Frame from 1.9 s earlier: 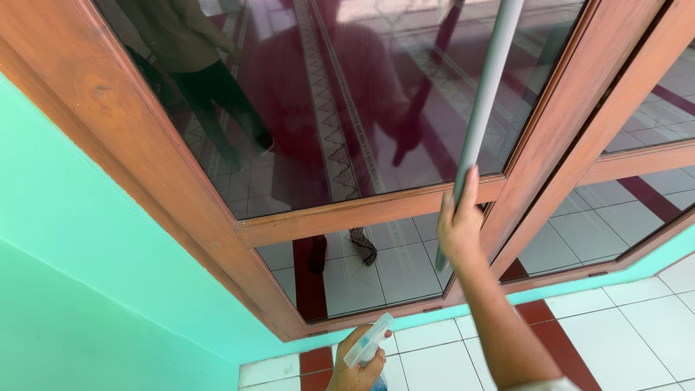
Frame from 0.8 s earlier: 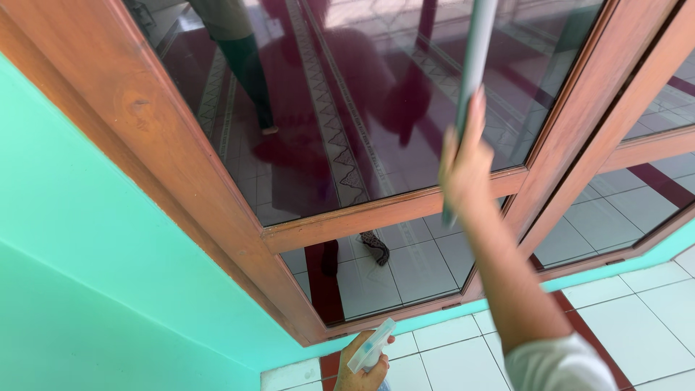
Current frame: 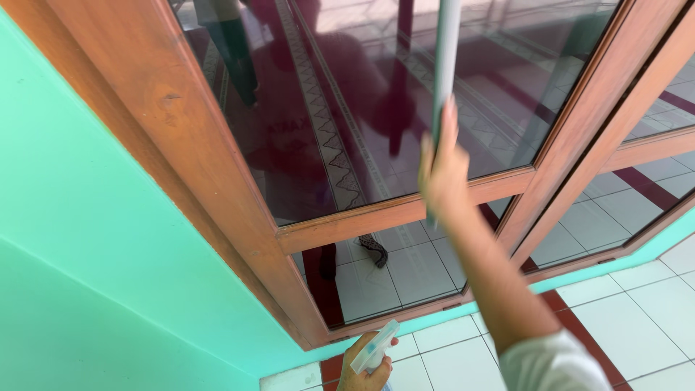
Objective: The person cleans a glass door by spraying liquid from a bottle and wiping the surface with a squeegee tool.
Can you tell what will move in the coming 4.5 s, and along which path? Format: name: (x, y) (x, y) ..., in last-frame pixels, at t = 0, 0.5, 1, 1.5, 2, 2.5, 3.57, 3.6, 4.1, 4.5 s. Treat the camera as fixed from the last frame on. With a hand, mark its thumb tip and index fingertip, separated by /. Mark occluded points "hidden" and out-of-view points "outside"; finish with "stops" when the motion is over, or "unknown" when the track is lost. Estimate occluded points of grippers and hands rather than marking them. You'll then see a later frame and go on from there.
pink and yellow squeegee with grey handle: (447, 49) (423, 32) (354, 88) (457, 69) (505, 67) (502, 51) (465, 69) (460, 74) (471, 40) (413, 124)
spray bottle of blue liquid: (376, 356) (371, 357) (366, 361) (373, 358) (413, 339) (423, 341) (417, 337) (416, 337) (412, 330) (400, 313)
left hand: (385, 362)/(390, 335) (379, 363)/(383, 334) (375, 362)/(381, 335) (382, 359)/(389, 336) (423, 342)/(426, 318) (431, 338)/(435, 319) (427, 333)/(432, 316) (426, 332)/(431, 315) (422, 327)/(426, 307) (411, 308)/(415, 289)
right hand: (428, 138)/(455, 104) (404, 93)/(436, 52) (367, 202)/(379, 172) (442, 155)/(468, 119) (484, 182)/(507, 154) (484, 117)/(511, 83) (450, 171)/(470, 140) (445, 186)/(465, 156) (454, 102)/(484, 59) (418, 251)/(431, 224)

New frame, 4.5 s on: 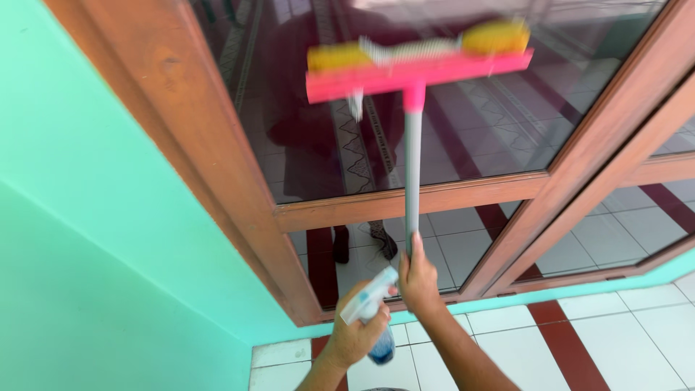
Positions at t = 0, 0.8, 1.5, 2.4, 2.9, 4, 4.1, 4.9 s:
pink and yellow squeegee with grey handle: (414, 119) (345, 71) (496, 76) (384, 106) (392, 44) (418, 151) (419, 145) (464, 124)
spray bottle of blue liquid: (374, 315) (315, 242) (347, 140) (345, 179) (365, 154) (342, 238) (344, 238) (358, 247)
left hand: (385, 311)/(391, 292) (325, 230)/(322, 202) (361, 121)/(359, 100) (358, 168)/(354, 132) (381, 151)/(373, 112) (355, 230)/(360, 200) (357, 231)/(363, 202) (373, 243)/(379, 213)
right hand: (404, 252)/(420, 226) (368, 208)/(374, 179) (452, 216)/(475, 193) (388, 243)/(398, 221) (377, 142)/(396, 107) (411, 262)/(426, 242) (415, 256)/(431, 235) (430, 244)/(451, 225)

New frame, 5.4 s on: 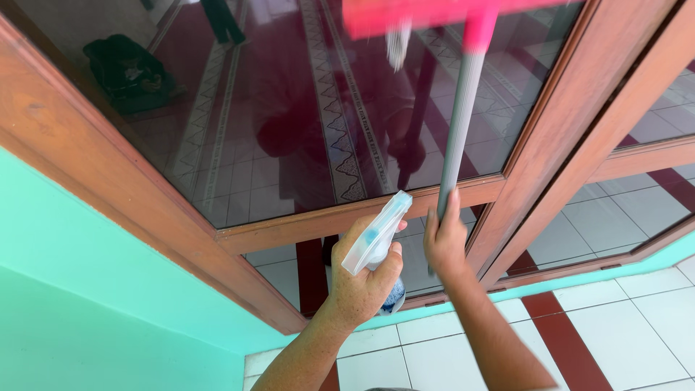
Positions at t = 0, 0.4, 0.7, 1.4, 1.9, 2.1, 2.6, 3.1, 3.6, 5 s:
pink and yellow squeegee with grey handle: (470, 71) (465, 71) (459, 74) (461, 99) (420, 133) (420, 131) (388, 176) (394, 158) (392, 152) (450, 200)
spray bottle of blue liquid: (381, 254) (383, 254) (378, 260) (386, 289) (383, 327) (380, 335) (348, 359) (332, 375) (322, 388) (387, 370)
left hand: (394, 248)/(398, 219) (396, 248)/(399, 219) (389, 254)/(392, 224) (398, 288)/(398, 264) (393, 325)/(392, 302) (392, 333)/(391, 311) (360, 356)/(362, 335) (345, 374)/(348, 352) (334, 385)/(342, 361) (398, 366)/(405, 345)
right hand: (433, 211)/(458, 188) (434, 183)/(460, 156) (425, 189)/(450, 163) (426, 187)/(455, 160) (414, 253)/(423, 225) (409, 204)/(421, 178) (385, 284)/(395, 259) (383, 270)/(398, 245) (391, 270)/(407, 244) (452, 304)/(464, 284)

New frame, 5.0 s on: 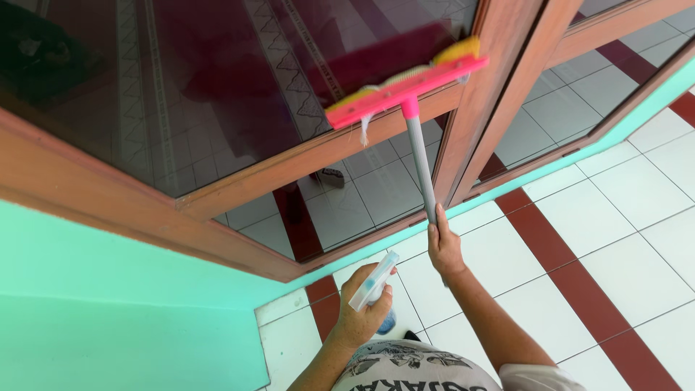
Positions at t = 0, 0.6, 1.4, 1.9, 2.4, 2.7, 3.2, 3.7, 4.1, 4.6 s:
pink and yellow squeegee with grey handle: (413, 122) (423, 23) (400, 29) (663, 45) (579, 61) outside outside outside outside outside
spray bottle of blue liquid: (378, 294) (400, 271) (419, 243) (551, 226) (629, 197) (616, 182) (595, 170) (639, 154) (663, 142) outside
left hand: (387, 289)/(391, 268) (411, 271)/(419, 252) (430, 241)/(438, 223) (564, 224)/(576, 202) (641, 197)/(657, 173) (629, 180)/(635, 158) (606, 166)/(612, 146) (647, 149)/(652, 129) (671, 138)/(677, 116) outside
right hand: (431, 223)/(440, 202) (438, 176)/(455, 145) (450, 165)/(464, 134) (602, 194)/(625, 170) (580, 193)/(597, 164) (627, 95)/(659, 57) (617, 111)/(640, 87) (671, 62)/outside (651, 109)/(668, 87) outside

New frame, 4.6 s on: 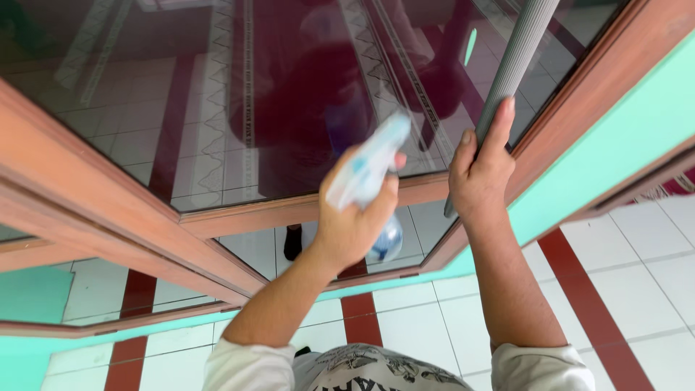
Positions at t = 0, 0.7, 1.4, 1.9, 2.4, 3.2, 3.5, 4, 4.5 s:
pink and yellow squeegee with grey handle: (519, 52) (438, 28) (457, 21) (422, 127) (395, 12) (331, 34) (325, 135) (193, 66) (333, 207)
spray bottle of blue liquid: (375, 187) (293, 214) (296, 338) (318, 329) (317, 340) (293, 349) (272, 346) (261, 352) (315, 336)
left hand: (391, 185)/(394, 159) (312, 211)/(309, 172) (308, 340)/(313, 314) (328, 332)/(332, 309) (327, 340)/(331, 313) (302, 349)/(307, 322) (282, 349)/(291, 323) (269, 352)/(279, 332) (325, 340)/(342, 325)
right hand: (468, 143)/(507, 112) (417, 93)/(448, 57) (418, 125)/(448, 90) (399, 232)/(415, 211) (364, 123)/(395, 79) (319, 132)/(339, 93) (317, 248)/(326, 226) (293, 225)/(286, 202) (363, 322)/(372, 294)

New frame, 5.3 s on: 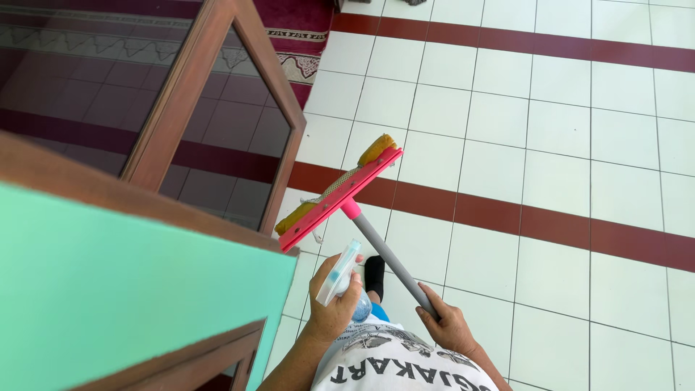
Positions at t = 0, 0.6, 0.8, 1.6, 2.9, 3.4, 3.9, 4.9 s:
pink and yellow squeegee with grey handle: (356, 216) (438, 251) (442, 228) (488, 243) (427, 307) (217, 336) outside outside
spray bottle of blue liquid: (346, 285) (370, 249) (363, 262) (438, 255) outside hidden hidden outside
left hand: (356, 276)/(356, 256) (381, 253)/(387, 234) (379, 264)/(384, 250) (443, 260)/(453, 240) unknown
right hand: (419, 310)/(422, 282) (442, 347)/(453, 338) (456, 317)/(465, 312) (480, 303)/(487, 303) outside outside outside outside

